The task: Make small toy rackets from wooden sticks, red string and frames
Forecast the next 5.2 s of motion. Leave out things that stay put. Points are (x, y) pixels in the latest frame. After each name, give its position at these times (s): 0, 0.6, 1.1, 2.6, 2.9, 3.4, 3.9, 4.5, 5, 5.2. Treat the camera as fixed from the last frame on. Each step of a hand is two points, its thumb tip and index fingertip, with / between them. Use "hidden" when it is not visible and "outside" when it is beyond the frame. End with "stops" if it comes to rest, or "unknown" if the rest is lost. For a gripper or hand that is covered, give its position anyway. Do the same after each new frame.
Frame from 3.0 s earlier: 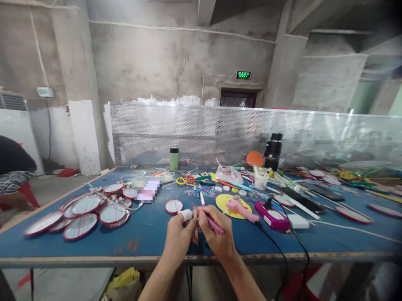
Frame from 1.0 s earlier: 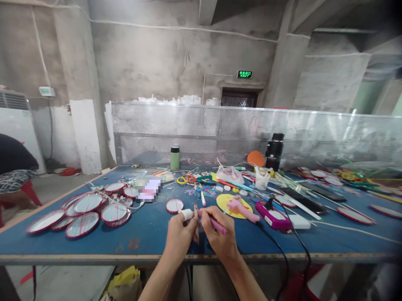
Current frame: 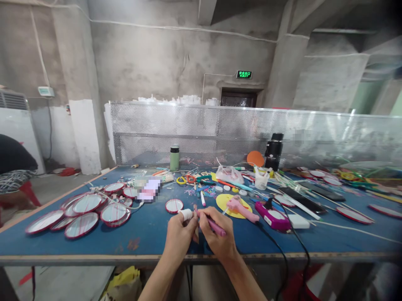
pink marker: (212, 224) (216, 223) (211, 224) (212, 223) (213, 222) (212, 223) (213, 221) (223, 219) (215, 223) (213, 223)
right hand: (202, 214)/(198, 217) (205, 212)/(200, 217) (202, 214)/(197, 218) (202, 214)/(198, 217) (203, 212)/(198, 216) (202, 214)/(197, 216) (202, 213)/(197, 214) (212, 208)/(207, 206) (205, 214)/(199, 217) (203, 215)/(198, 218)

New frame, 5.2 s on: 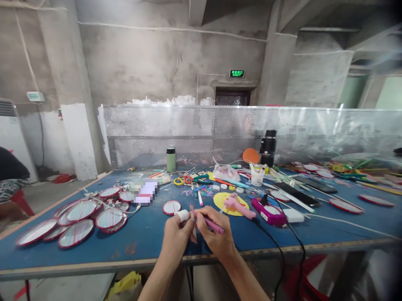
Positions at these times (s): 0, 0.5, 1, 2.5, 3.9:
right hand: (199, 215)/(194, 218) (200, 214)/(195, 218) (198, 215)/(193, 219) (205, 209)/(201, 211) (192, 194)/(194, 195)

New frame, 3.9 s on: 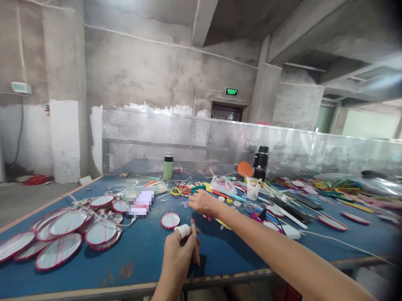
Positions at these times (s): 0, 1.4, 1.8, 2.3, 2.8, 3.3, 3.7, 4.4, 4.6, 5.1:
teal marker: hidden (221, 231) (221, 238) (218, 238) (217, 238) (217, 239) (217, 238) (215, 239) (219, 238) (218, 237)
left hand: (198, 230)/(198, 234) (203, 231)/(200, 243) (202, 234)/(200, 236) (204, 232)/(201, 248) stops
right hand: (192, 205)/(193, 207) (211, 223)/(207, 220) (210, 227)/(206, 233) (205, 228)/(202, 234) (204, 229)/(200, 234) (205, 230)/(201, 233) (205, 229)/(202, 233) (204, 230)/(200, 234) (206, 228)/(203, 235) (206, 227)/(203, 235)

